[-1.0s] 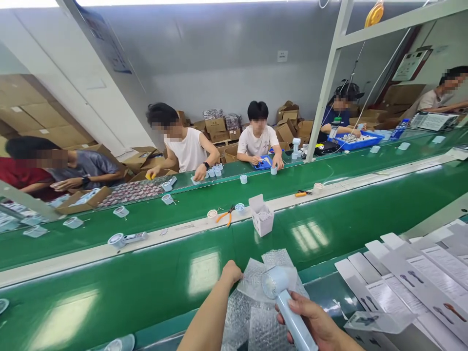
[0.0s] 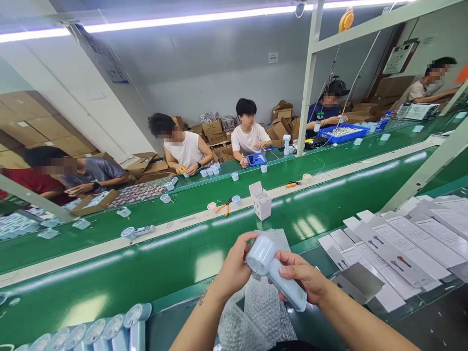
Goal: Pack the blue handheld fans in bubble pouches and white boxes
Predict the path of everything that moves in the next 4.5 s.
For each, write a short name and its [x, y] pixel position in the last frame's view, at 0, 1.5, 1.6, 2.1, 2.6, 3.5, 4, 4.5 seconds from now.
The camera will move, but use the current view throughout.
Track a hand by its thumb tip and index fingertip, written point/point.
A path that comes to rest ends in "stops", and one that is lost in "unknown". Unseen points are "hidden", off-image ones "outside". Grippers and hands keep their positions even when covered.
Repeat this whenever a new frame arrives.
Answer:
light blue handheld fan: [276, 273] [302, 302] [305, 301] [304, 307] [310, 324] [380, 281] [362, 283] [316, 253]
white fan box: [357, 286] [357, 286] [357, 286] [357, 286] [357, 286] [369, 283] [337, 251] [313, 260]
clear bubble pouch: [260, 255] [272, 281] [273, 276] [272, 271] [284, 297] [369, 282] [356, 283] [312, 254]
clear bubble pouch: [276, 240] [276, 240] [276, 240] [276, 240] [276, 240] [276, 240] [297, 233] [317, 227]
left hand: [259, 260]/[259, 241] [268, 272]/[272, 275] [268, 273]/[268, 281] [287, 306]/[292, 311] [292, 305]/[289, 320] [345, 290]/[357, 284] [344, 286]/[353, 270] [309, 265]/[312, 271]
right hand: [281, 275]/[271, 266] [300, 293]/[286, 270] [301, 293]/[289, 272] [295, 291]/[297, 284] [303, 301]/[308, 306] [353, 259]/[347, 260] [348, 258]/[340, 254] [343, 235]/[337, 224]

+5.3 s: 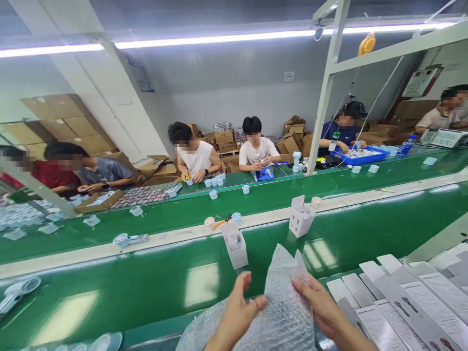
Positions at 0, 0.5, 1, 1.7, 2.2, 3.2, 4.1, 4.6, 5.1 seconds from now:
light blue handheld fan: hidden outside outside outside outside hidden hidden [316, 328] outside
white fan box: hidden hidden hidden outside outside outside [382, 342] [307, 315] [324, 336]
clear bubble pouch: [285, 288] outside [215, 349] [227, 331] [235, 323] outside [275, 319] [292, 294] [338, 344]
left hand: [261, 292]/[257, 277] outside outside outside outside outside unknown
right hand: [291, 278]/[285, 274] outside unknown

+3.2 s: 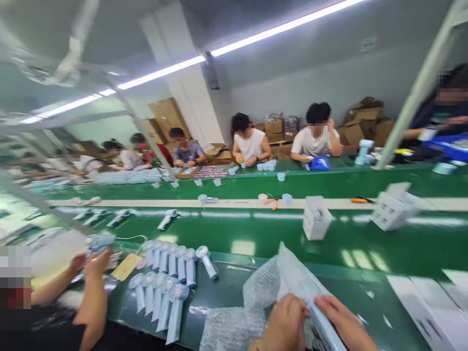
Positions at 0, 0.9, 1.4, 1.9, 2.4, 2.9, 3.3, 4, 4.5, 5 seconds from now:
light blue handheld fan: hidden hidden [388, 251] [430, 311] [380, 277] hidden hidden hidden hidden hidden
light blue handheld fan: [175, 312] [175, 312] [175, 312] [175, 312] [175, 312] [175, 312] [175, 312] [209, 288] [274, 284] [310, 314]
white fan box: [417, 312] outside [381, 281] [403, 311] [371, 279] [285, 216] [297, 217] [303, 217] stops
clear bubble pouch: [301, 288] [332, 266] [354, 250] [400, 309] [374, 281] hidden hidden hidden hidden hidden
clear bubble pouch: [230, 330] [230, 330] [230, 330] [230, 330] [230, 330] [244, 337] [240, 316] [290, 279] [293, 260] [282, 268]

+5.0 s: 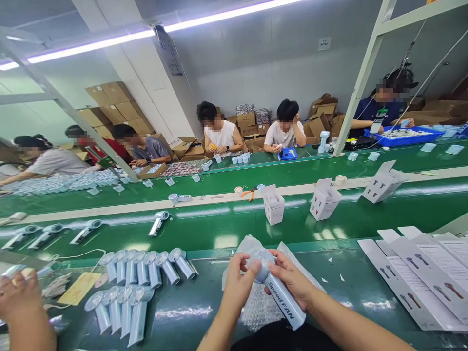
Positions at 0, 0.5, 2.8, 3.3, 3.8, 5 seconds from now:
light blue handheld fan: [278, 288] [290, 300] hidden [319, 225] [342, 251] hidden
white fan box: [391, 285] [391, 285] [417, 267] [337, 247] [338, 250] [250, 206]
clear bubble pouch: [252, 253] [258, 261] hidden [338, 220] [352, 251] hidden
left hand: [259, 265]/[256, 267] [265, 273]/[264, 275] unknown
right hand: [270, 266]/[266, 255] [277, 277]/[274, 268] [387, 230]/[396, 227] [325, 258]/[327, 235] [313, 261]/[321, 242] [246, 213]/[262, 208]

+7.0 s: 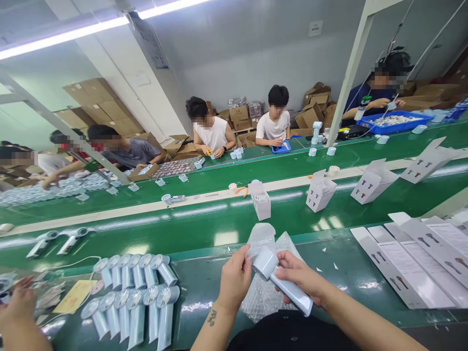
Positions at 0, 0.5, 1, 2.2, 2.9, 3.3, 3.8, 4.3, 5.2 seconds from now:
light blue handheld fan: [282, 279] [290, 302] [292, 294] [291, 291] hidden hidden [321, 226] [341, 240] [331, 241]
white fan box: [384, 268] [384, 268] [384, 268] [384, 268] [393, 252] [373, 250] [336, 244] [344, 252] [334, 238]
clear bubble pouch: [261, 241] [263, 251] [268, 242] [275, 257] hidden hidden [313, 228] [331, 240] [325, 242]
left hand: [249, 258]/[253, 253] [264, 256]/[263, 258] [261, 263]/[259, 267] [279, 270]/[284, 280] unknown
right hand: [274, 271]/[274, 261] [290, 290]/[270, 262] [289, 284]/[272, 264] [287, 270]/[288, 270] [357, 215]/[358, 215] [362, 226]/[365, 225] [333, 233]/[330, 240] [346, 246]/[341, 253] [325, 254]/[320, 231]

